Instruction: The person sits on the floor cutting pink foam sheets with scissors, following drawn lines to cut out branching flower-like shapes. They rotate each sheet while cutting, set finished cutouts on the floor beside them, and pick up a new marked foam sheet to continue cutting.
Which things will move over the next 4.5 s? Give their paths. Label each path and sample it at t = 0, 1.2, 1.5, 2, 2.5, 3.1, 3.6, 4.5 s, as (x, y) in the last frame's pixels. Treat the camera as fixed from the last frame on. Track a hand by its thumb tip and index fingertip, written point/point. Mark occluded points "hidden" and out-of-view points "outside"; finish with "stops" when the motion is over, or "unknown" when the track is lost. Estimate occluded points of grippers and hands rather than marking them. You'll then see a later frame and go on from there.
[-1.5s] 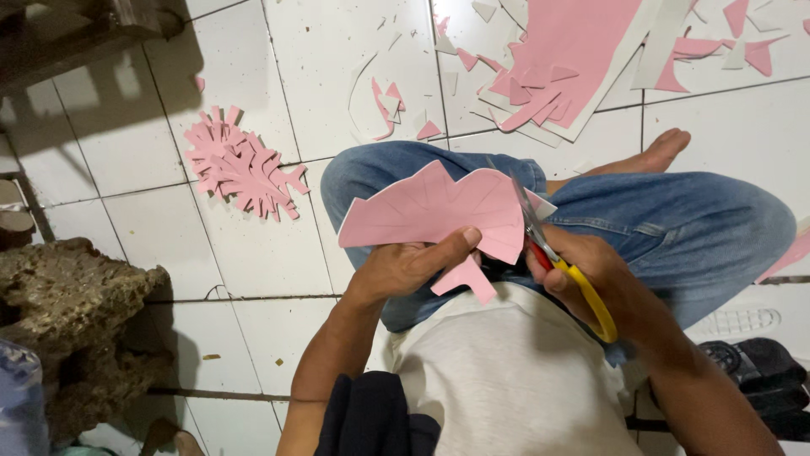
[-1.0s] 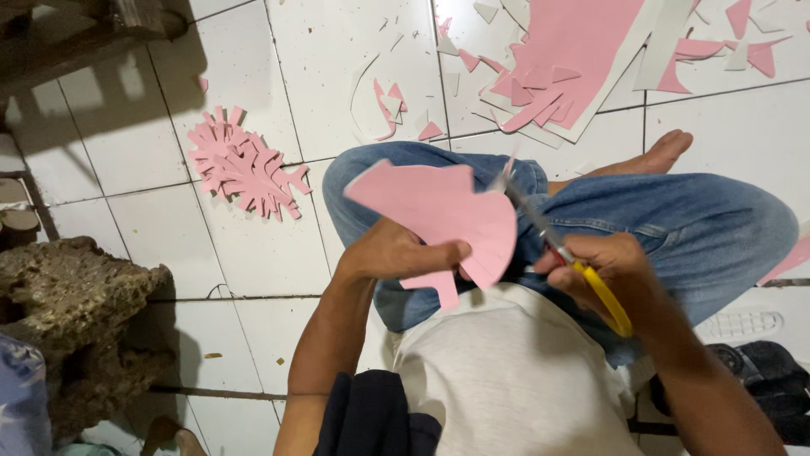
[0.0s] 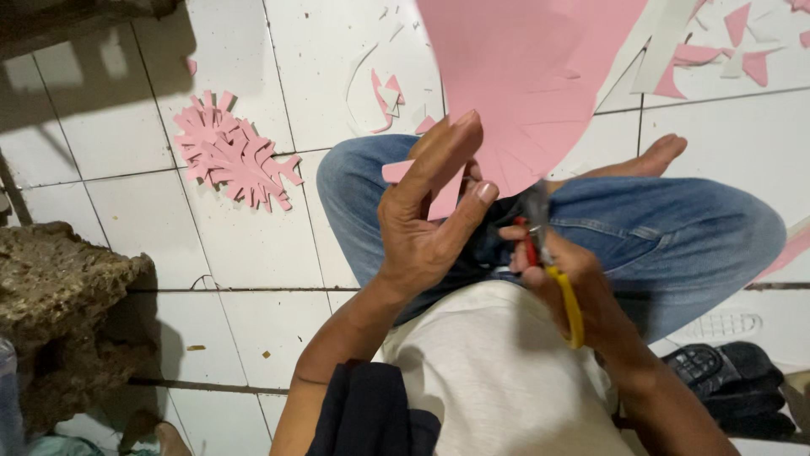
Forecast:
pink foam sheet with drawn lines: (506, 101) (508, 122) (488, 123) (498, 155) (504, 160) (498, 170) (498, 189) (526, 223)
left hand: (486, 191)/(466, 132) (499, 208)/(479, 156) (433, 187)/(407, 113) (480, 190)/(486, 124) (485, 197)/(485, 135) (493, 210)/(449, 140) (437, 198)/(448, 167) (490, 249)/(503, 206)
right hand: (536, 269)/(511, 240) (514, 261)/(513, 260) (519, 268)/(522, 280) (521, 278)/(500, 250) (514, 272)/(504, 248) (526, 265)/(525, 278) (545, 266)/(519, 277) (534, 267)/(535, 294)

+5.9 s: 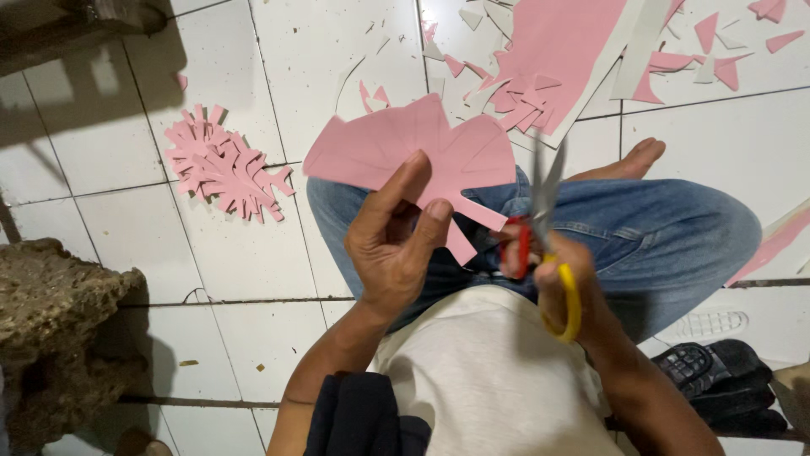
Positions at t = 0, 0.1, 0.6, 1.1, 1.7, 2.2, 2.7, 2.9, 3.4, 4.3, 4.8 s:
pink foam sheet with drawn lines: (424, 155) (421, 157) (428, 164) (450, 158) (459, 169) (457, 174) (463, 179) (461, 176) (469, 181) stops
scissors with yellow and red handles: (540, 231) (521, 241) (526, 238) (538, 269) (539, 276) (542, 279) (530, 272) (530, 272) (531, 275) (524, 272) (525, 270)
left hand: (441, 212)/(416, 166) (441, 212)/(412, 168) (448, 216)/(422, 174) (444, 207)/(439, 129) (457, 219)/(462, 143) (452, 223)/(462, 147) (455, 220)/(459, 159) (452, 220)/(457, 159) (458, 222)/(463, 150) (453, 219)/(457, 154) (458, 222)/(463, 159)
right hand: (552, 258)/(508, 245) (535, 277)/(494, 261) (538, 276)/(499, 268) (524, 288)/(504, 259) (519, 308)/(504, 259) (526, 296)/(522, 277) (512, 291)/(510, 274) (507, 289)/(505, 272) (502, 297)/(504, 280) (501, 283)/(498, 272) (500, 283)/(495, 270)

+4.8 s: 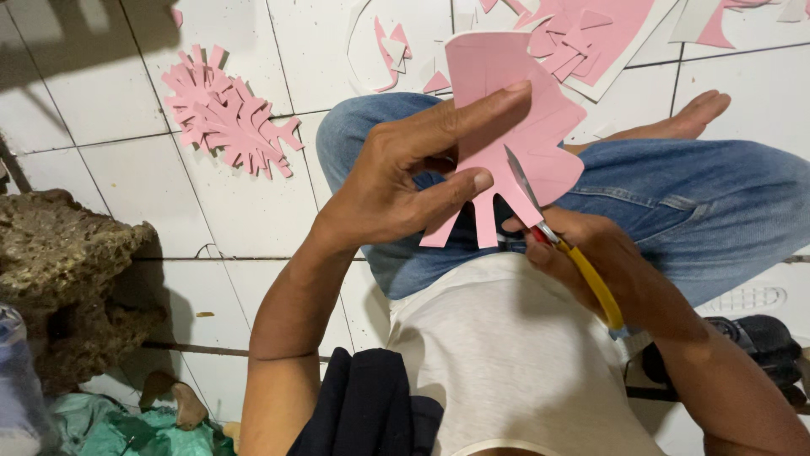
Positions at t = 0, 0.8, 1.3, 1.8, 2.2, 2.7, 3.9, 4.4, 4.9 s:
pink foam sheet with drawn lines: (506, 134) (502, 152) (530, 184) (545, 192) (535, 206) (570, 84) (524, 79) (518, 83) (505, 108)
scissors with yellow and red handles: (554, 236) (553, 221) (560, 232) (568, 231) (567, 233) (708, 108) (549, 221) (550, 219) (559, 222)
left hand: (486, 181)/(497, 104) (462, 159)/(438, 121) (464, 196)/(484, 162) (480, 209)/(502, 169) (470, 218)/(512, 184) (486, 203)/(480, 133) (502, 163)/(474, 87) (507, 167)/(471, 100) (344, 86)/(248, 23)
right hand: (526, 249)/(520, 234) (539, 232)/(531, 245) (542, 231)/(518, 231) (546, 237)/(533, 240) (556, 231)/(542, 232) (599, 141)/(605, 126) (537, 244)/(515, 204) (528, 231)/(523, 228) (541, 234)/(543, 244)

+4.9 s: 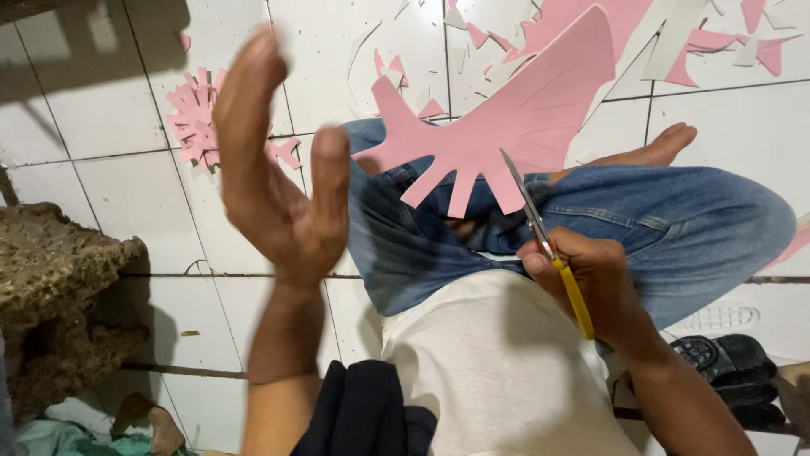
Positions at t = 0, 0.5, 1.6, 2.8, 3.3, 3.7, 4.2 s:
pink foam sheet with drawn lines: (494, 137) (492, 157) (512, 195) (464, 226) stops
scissors with yellow and red handles: (544, 243) (538, 256) (556, 243) (562, 248) (559, 250) (557, 248) (562, 241)
left hand: (352, 112)/(274, 55) (453, 165)/(528, 93) (474, 199)/(485, 160) (465, 218)/(491, 201) (466, 227)/(486, 221) (461, 230)/(486, 216) (461, 246)/(485, 242)
right hand: (528, 255)/(530, 264) (518, 270)/(521, 269) (534, 256)/(532, 266) (551, 271)/(547, 261) (539, 265)/(541, 277) (555, 269)/(525, 262) (546, 254)/(543, 262)

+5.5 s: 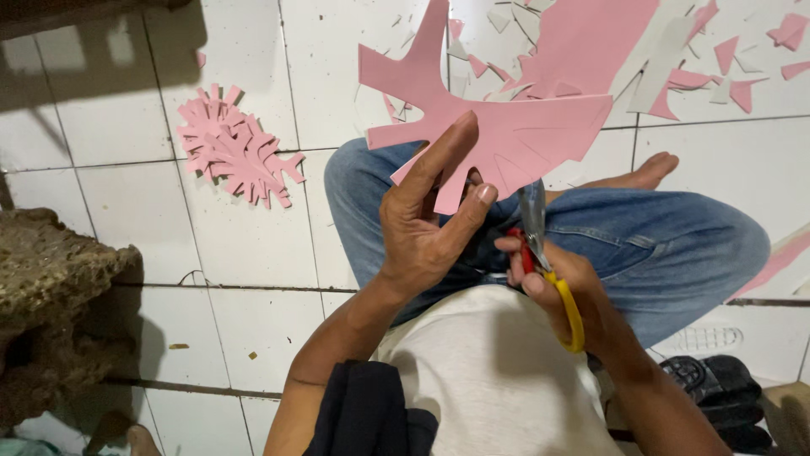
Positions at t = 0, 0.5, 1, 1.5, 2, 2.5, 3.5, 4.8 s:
pink foam sheet with drawn lines: (487, 133) (490, 136) (495, 139) (498, 146) (490, 155) (486, 167) (492, 183) (498, 187)
left hand: (485, 192)/(462, 132) (494, 201)/(470, 135) (504, 207)/(476, 142) (507, 215)/(480, 145) (454, 204)/(401, 126) (445, 168)/(410, 72) (451, 188)/(405, 105) (460, 187)/(466, 183)
right hand: (531, 278)/(511, 259) (517, 268)/(504, 250) (519, 276)/(500, 239) (519, 263)/(515, 252) (528, 269)/(526, 275) (518, 277)/(522, 278) (525, 263)/(506, 263) (531, 268)/(511, 269)

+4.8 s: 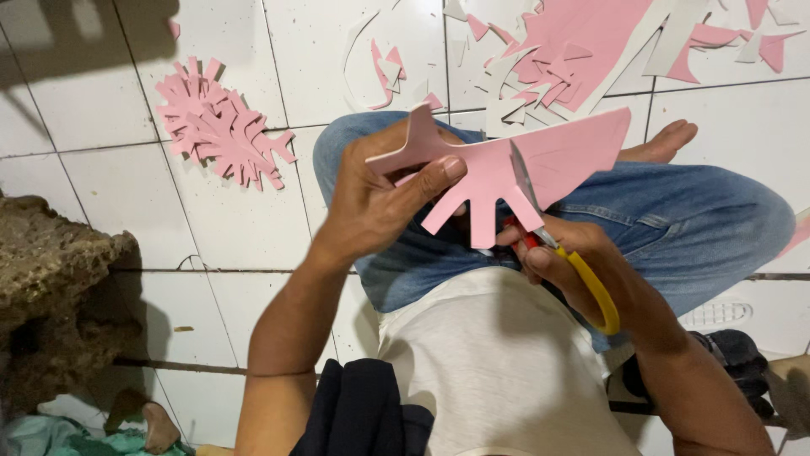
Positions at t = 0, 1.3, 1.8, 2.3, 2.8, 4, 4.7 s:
pink foam sheet with drawn lines: (496, 165) (517, 209) (540, 210) (525, 256) (529, 159) (475, 154) (488, 193)
scissors with yellow and red handles: (547, 238) (561, 242) (557, 255) (603, 182) (702, 145) (554, 202) (616, 163)
left hand: (454, 166)/(461, 161) (492, 188)/(501, 189) (504, 197)/(517, 205) (518, 248)/(525, 247) (517, 253)/(498, 171) (460, 199)/(439, 156) (449, 198)/(451, 139)
right hand: (533, 251)/(513, 250) (532, 257)/(536, 269) (511, 256)/(510, 258) (550, 230)/(541, 228) (601, 160)/(591, 169) (553, 228)/(511, 219) (563, 202)/(561, 206)

